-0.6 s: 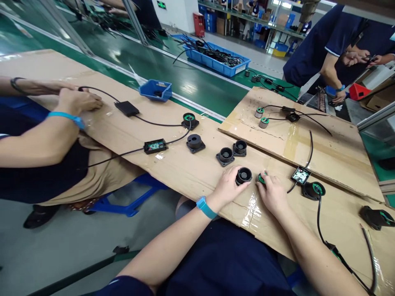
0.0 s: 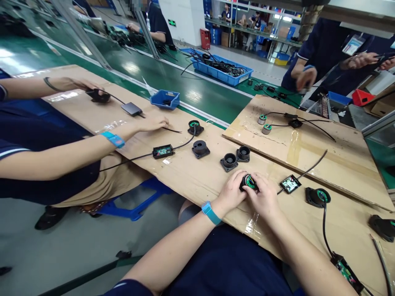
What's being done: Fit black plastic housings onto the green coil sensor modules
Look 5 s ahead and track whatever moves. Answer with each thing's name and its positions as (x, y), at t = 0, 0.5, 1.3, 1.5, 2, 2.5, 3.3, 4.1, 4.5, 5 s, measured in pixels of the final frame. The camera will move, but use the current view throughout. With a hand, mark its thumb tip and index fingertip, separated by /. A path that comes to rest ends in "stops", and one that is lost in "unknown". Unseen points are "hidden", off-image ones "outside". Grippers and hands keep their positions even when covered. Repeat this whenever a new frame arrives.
black plastic housing: (246, 183) (247, 185) (248, 186) (249, 186) (249, 186) (243, 184) (253, 184) (255, 186) (253, 184) (252, 182)
left hand: (244, 188)/(249, 174) (245, 190)/(250, 176) (251, 191)/(253, 176) (252, 191)/(253, 176) (251, 191)/(252, 176) (251, 200)/(245, 172) (248, 186)/(244, 172) (258, 187)/(256, 178) (256, 187)/(255, 175) (252, 189)/(255, 174)
right hand: (246, 185)/(248, 174) (245, 188)/(249, 176) (260, 188)/(258, 188) (261, 184)/(261, 179) (260, 187)/(258, 184) (243, 190)/(245, 181) (253, 188)/(256, 176) (265, 179)/(264, 181) (259, 183)/(258, 178) (253, 189)/(252, 177)

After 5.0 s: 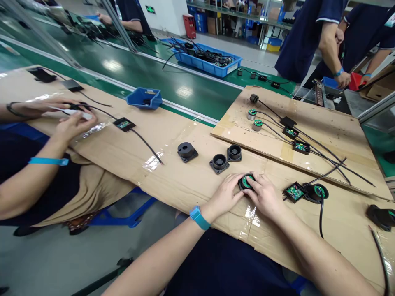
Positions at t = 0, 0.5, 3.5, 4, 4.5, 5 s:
black plastic housing: (246, 183) (247, 184) hidden (366, 216) stops
green coil sensor module with cable: (248, 181) (248, 182) hidden (377, 216) stops
black plastic housing: (219, 163) (219, 163) (220, 164) (223, 164) (228, 176) (232, 178)
green coil sensor module with cable: (257, 125) (257, 125) (257, 125) (255, 137) (248, 187) (259, 180)
left hand: (245, 191)/(248, 175) (243, 191)/(248, 176) (224, 169)/(222, 157) (227, 169)/(224, 157) (233, 182)/(228, 166) (238, 182)/(234, 169)
right hand: (246, 191)/(245, 179) (245, 193)/(245, 177) (266, 131)/(271, 122) (251, 142)/(255, 136) (245, 192)/(245, 179) (252, 184)/(258, 173)

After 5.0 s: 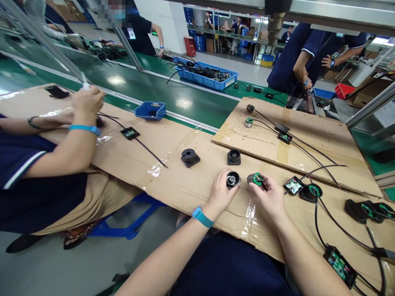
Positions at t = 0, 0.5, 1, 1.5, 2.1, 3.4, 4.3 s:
black plastic housing: (232, 179) (234, 184) (238, 184) (245, 180) (238, 182) (192, 134) (191, 136)
green coil sensor module with cable: (256, 179) (238, 182) (239, 181) (246, 178) (240, 180) (193, 130) (190, 132)
left hand: (237, 183)/(233, 171) (233, 185)/(236, 175) (244, 192)/(237, 172) (217, 186)/(219, 168) (222, 183)/(227, 172) (193, 114)/(193, 116) (194, 159)/(189, 157)
right hand: (250, 184)/(255, 174) (232, 187)/(239, 178) (237, 185)/(238, 175) (242, 184)/(243, 178) (237, 189)/(236, 180) (246, 187)/(245, 184) (248, 187)/(246, 187)

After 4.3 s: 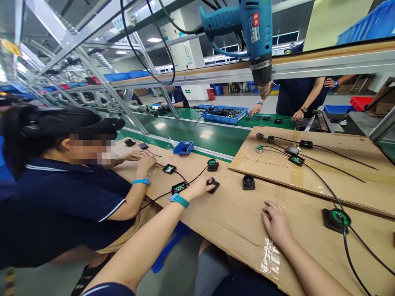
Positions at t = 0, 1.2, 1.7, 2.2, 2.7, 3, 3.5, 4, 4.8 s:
black plastic housing: (248, 183) (248, 183) (249, 189) (244, 201) (246, 200) (242, 199) stops
green coil sensor module with cable: (260, 149) (257, 148) (265, 164) (265, 194) (267, 194) (258, 196) (246, 199) (243, 199) (242, 200)
right hand: (264, 213)/(263, 213) (259, 150)/(258, 141) (262, 169)/(262, 166) (260, 200)/(263, 187) (262, 200)/(266, 188) (254, 201)/(259, 189) (240, 203)/(243, 195) (243, 208)/(243, 195) (248, 205)/(249, 206)

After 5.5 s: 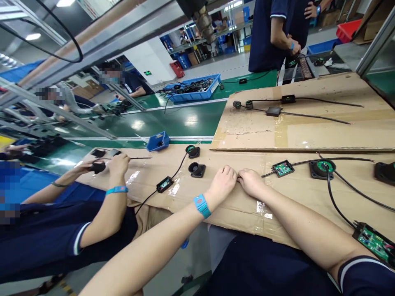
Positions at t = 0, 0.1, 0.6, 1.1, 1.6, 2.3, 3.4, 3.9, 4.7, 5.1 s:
black plastic housing: (225, 180) (224, 180) (223, 179) (226, 182) (226, 186) (226, 186) (228, 186) (230, 185) (230, 186) (233, 179)
green coil sensor module with cable: (229, 176) (229, 176) (230, 176) (236, 167) (229, 181) (228, 183) (228, 184) (229, 184) (230, 183) (233, 176)
left hand: (233, 177)/(236, 178) (232, 175)/(235, 179) (224, 184)/(228, 171) (232, 186)/(225, 175) (232, 188)/(227, 176) (232, 189)/(228, 177) (236, 189)/(227, 178) (237, 189)/(230, 177) (238, 190)/(228, 175) (208, 196)/(208, 175)
right hand: (238, 178)/(239, 180) (239, 178)/(240, 181) (236, 185)/(230, 171) (237, 173)/(235, 163) (231, 187)/(226, 176) (226, 188)/(224, 179) (230, 194)/(228, 176) (239, 184)/(232, 177) (229, 190)/(226, 182) (232, 180)/(231, 175)

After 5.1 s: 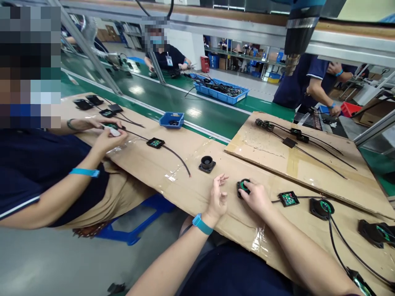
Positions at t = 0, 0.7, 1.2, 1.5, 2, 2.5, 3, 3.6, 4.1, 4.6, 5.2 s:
black plastic housing: (244, 188) (244, 189) (244, 182) (201, 143) (184, 137) stops
green coil sensor module with cable: (246, 186) (247, 187) (245, 180) (203, 139) (183, 134) stops
black plastic housing: (207, 164) (207, 164) (207, 164) (207, 164) (207, 164) (207, 164) (235, 182) (246, 197) (243, 196) (250, 192) (256, 188)
green coil sensor module with cable: (259, 123) (259, 123) (259, 123) (259, 123) (259, 123) (254, 125) (270, 180) (251, 196) (246, 194) (254, 191) (261, 187)
left hand: (224, 196)/(224, 175) (233, 201)/(231, 179) (243, 185)/(245, 182) (201, 147)/(202, 143) (185, 137)/(183, 135) (199, 163)/(198, 144) (240, 188)/(236, 176) (245, 201)/(249, 188) (243, 200)/(248, 189) (252, 206)/(243, 183) (227, 199)/(229, 180)
right hand: (243, 189)/(243, 184) (240, 198)/(245, 185) (284, 207)/(277, 196) (235, 189)/(237, 181) (248, 138)/(247, 136) (254, 128)/(255, 124) (271, 187)/(270, 175) (252, 201)/(248, 188) (244, 202)/(246, 189) (248, 195)/(249, 187) (252, 193)/(254, 186)

